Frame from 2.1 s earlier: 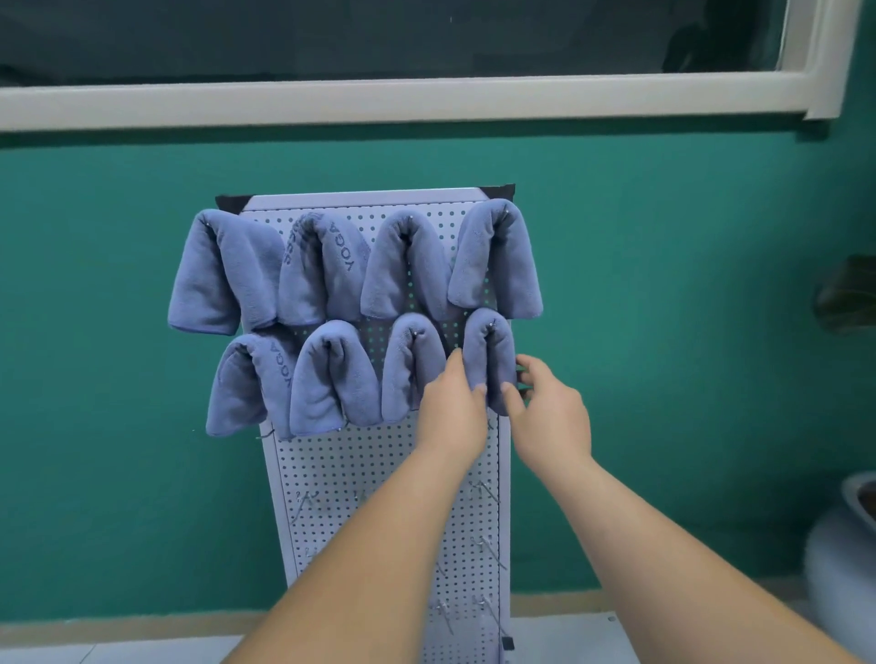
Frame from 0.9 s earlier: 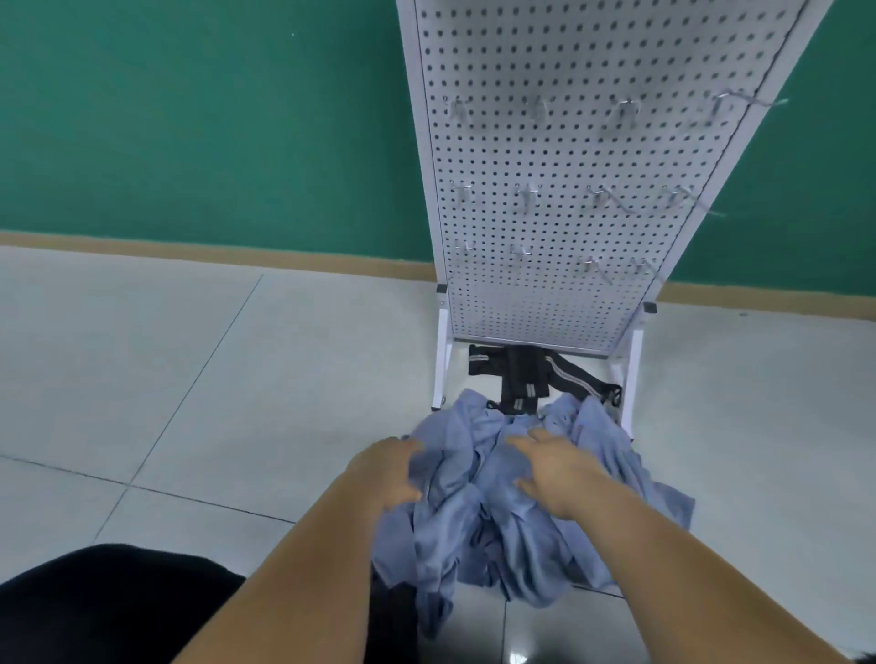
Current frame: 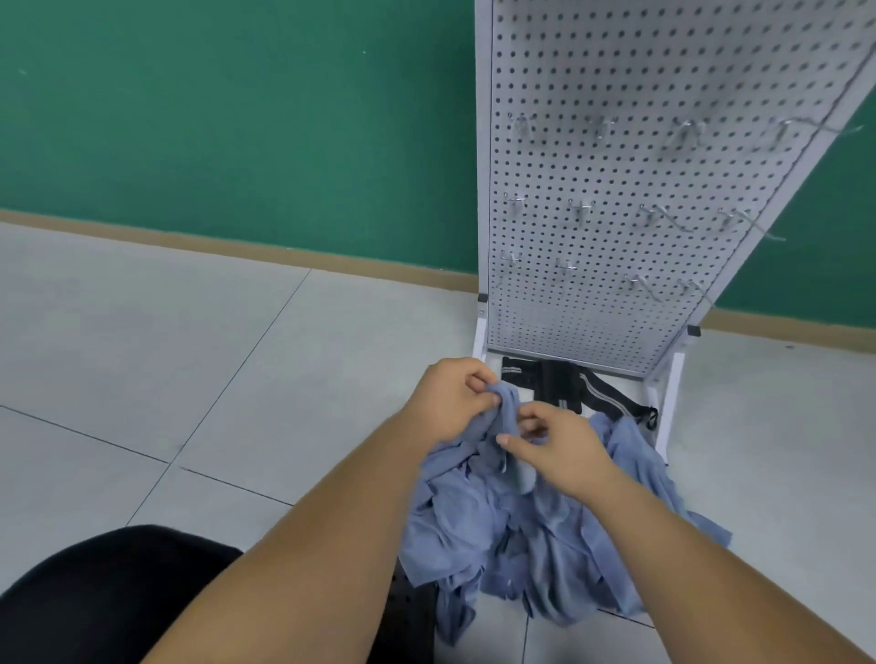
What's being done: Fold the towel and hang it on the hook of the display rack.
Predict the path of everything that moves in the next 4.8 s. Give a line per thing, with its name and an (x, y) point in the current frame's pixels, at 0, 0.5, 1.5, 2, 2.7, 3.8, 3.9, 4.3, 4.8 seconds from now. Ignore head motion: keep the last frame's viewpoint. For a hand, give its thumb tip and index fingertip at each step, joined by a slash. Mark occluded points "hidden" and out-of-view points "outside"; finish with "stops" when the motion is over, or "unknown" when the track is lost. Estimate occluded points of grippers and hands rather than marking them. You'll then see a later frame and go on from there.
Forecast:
blue towel: (472, 479) (574, 373) (600, 397) (626, 385) (651, 325) (649, 363) (639, 352) (660, 369) (628, 338)
left hand: (491, 400)/(496, 390) (561, 267)/(559, 267) (651, 254)/(665, 250) (629, 254)/(626, 251) (549, 173)/(547, 180) (644, 244)/(648, 253) (623, 233)/(625, 245) (675, 285)/(680, 279) (569, 218)/(574, 224)
right hand: (498, 443)/(510, 428) (619, 306)/(617, 307) (637, 311)/(674, 293) (665, 268)/(669, 261) (791, 264)/(770, 269) (703, 290)/(708, 294) (715, 299)/(722, 301) (693, 286)/(690, 288) (721, 286)/(727, 290)

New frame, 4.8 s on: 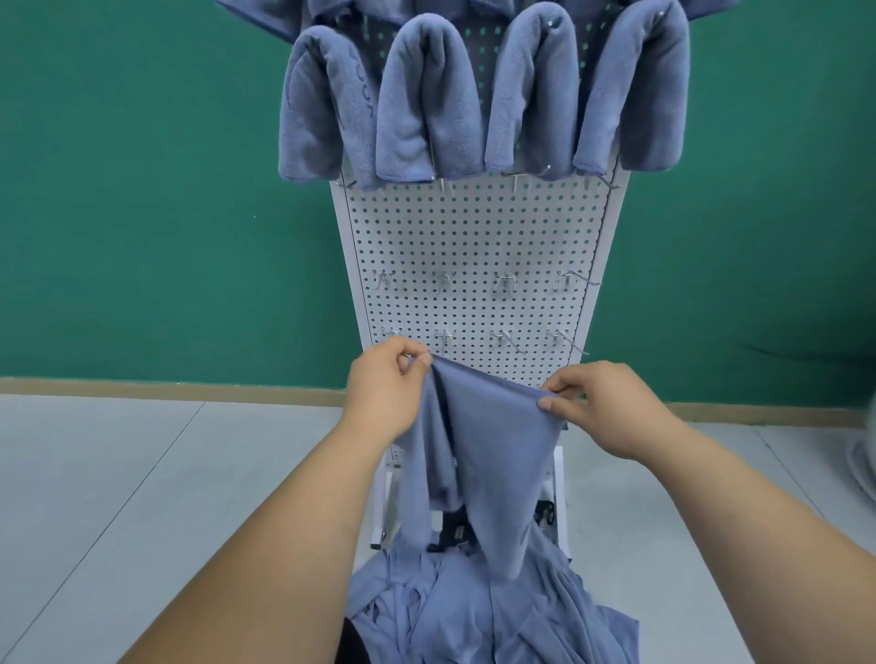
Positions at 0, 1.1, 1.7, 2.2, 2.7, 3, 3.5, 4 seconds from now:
blue towel: (482, 452) (501, 472) (494, 478) (502, 492) (475, 439) (480, 425) (503, 424) (517, 440)
left hand: (422, 355)/(426, 359) (454, 370)/(460, 356) (510, 394)/(507, 364) (501, 400)/(510, 392) (392, 341)/(397, 336) (371, 344)/(377, 338) (380, 364)/(385, 362) (343, 363)/(349, 372)
right hand: (542, 400)/(546, 403) (546, 402)/(516, 380) (513, 389)/(528, 388) (507, 412)/(514, 412) (580, 427)/(576, 430) (603, 394)/(609, 399) (635, 364)/(640, 355) (596, 371)/(606, 383)

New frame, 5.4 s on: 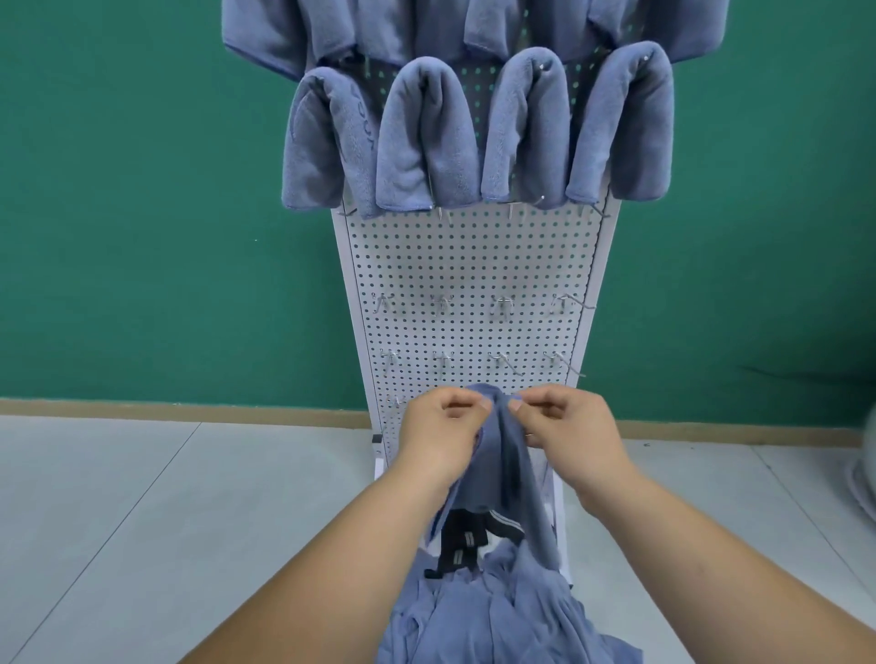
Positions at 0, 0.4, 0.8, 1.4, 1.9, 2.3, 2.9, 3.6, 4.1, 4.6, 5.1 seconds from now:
blue towel: (495, 465) (494, 500) (510, 461) (540, 455) (550, 465) (509, 475) (500, 480) (503, 503) (471, 428) (494, 447) (501, 423)
left hand: (486, 402)/(486, 404) (493, 413)/(497, 410) (457, 416)/(473, 403) (483, 441)/(473, 434) (481, 440)/(486, 436) (479, 437)/(473, 427) (451, 408)/(453, 406) (491, 393)/(496, 388) (384, 357)/(391, 357) (395, 389)/(389, 389) (421, 397)/(414, 375)
right hand: (513, 404)/(513, 406) (507, 404)/(505, 404) (527, 395)/(524, 390) (561, 383)/(554, 380) (587, 383)/(579, 381) (590, 420)/(585, 429) (578, 432)/(577, 429) (502, 472)/(505, 445) (555, 469)/(585, 458) (583, 392)/(598, 383) (580, 405)/(584, 377)

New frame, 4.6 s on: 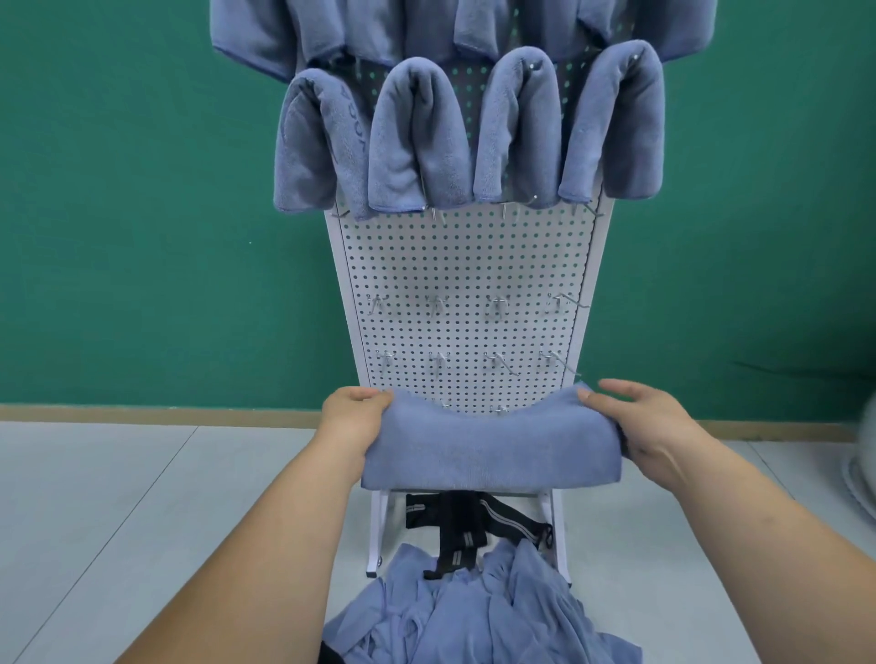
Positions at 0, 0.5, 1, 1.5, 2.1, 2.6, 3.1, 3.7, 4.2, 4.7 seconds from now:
blue towel: (490, 448) (497, 423) (499, 415) (506, 420) (493, 428) (460, 410) (364, 309) (350, 242) (364, 249) (356, 252)
left hand: (391, 390)/(384, 390) (416, 398)/(409, 376) (406, 388)/(401, 406) (423, 411)/(413, 407) (464, 415)/(449, 411) (439, 424)/(451, 399) (333, 320)/(332, 294) (296, 231)/(307, 217) (329, 254)/(331, 258) (347, 452)/(343, 420)
right hand: (578, 391)/(594, 381) (576, 404)/(579, 376) (588, 407)/(592, 412) (595, 400)/(596, 403) (513, 416)/(529, 410) (469, 396)/(461, 381) (364, 308)/(358, 293) (352, 225)/(346, 219) (365, 256)/(370, 259) (378, 451)/(382, 402)

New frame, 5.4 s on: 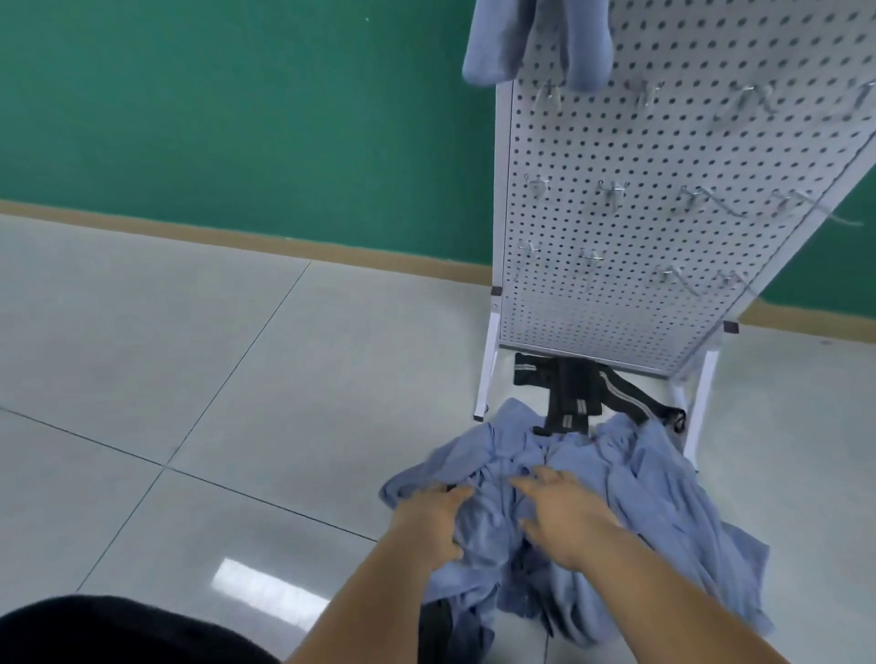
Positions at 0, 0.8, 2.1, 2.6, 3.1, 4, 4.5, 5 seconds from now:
blue towel: (479, 527) (512, 443) (722, 419) (699, 366) (723, 408) (768, 391) (707, 388) (696, 314)
left hand: (456, 544)/(468, 482) (494, 393)/(505, 391) (739, 293)/(728, 290) (694, 285)/(678, 288) (641, 299)/(619, 297) (710, 267)/(727, 230) (663, 237)/(654, 258) (547, 207)/(552, 222)
right hand: (523, 514)/(509, 471) (540, 426)/(546, 401) (804, 266)/(798, 256) (770, 294)/(761, 286) (866, 254)/outside (811, 262)/(831, 273) (792, 289)/(801, 275) outside

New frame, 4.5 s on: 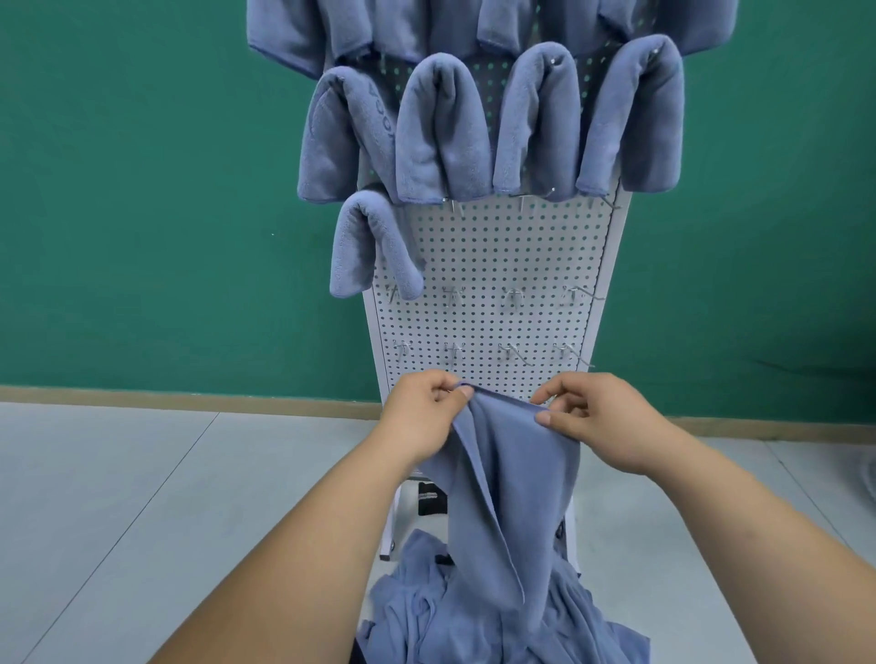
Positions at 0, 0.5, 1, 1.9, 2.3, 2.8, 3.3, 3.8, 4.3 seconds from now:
blue towel: (506, 493) (498, 438) (509, 487) (500, 493) (495, 486) (480, 438) (505, 437) (496, 440) (505, 410)
left hand: (467, 388)/(464, 402) (397, 369)/(401, 380) (472, 399)/(469, 375) (499, 409)/(502, 393) (471, 389)/(464, 390) (381, 363)/(381, 363) (384, 384)/(389, 381) (358, 374)/(365, 378) (378, 344)/(387, 352)
right hand: (540, 416)/(541, 408) (594, 403)/(599, 407) (550, 414)/(530, 396) (519, 421)/(526, 425) (533, 431)/(537, 419) (598, 423)/(603, 420) (628, 371)/(636, 369) (605, 399)/(621, 397) (647, 360)/(644, 359)

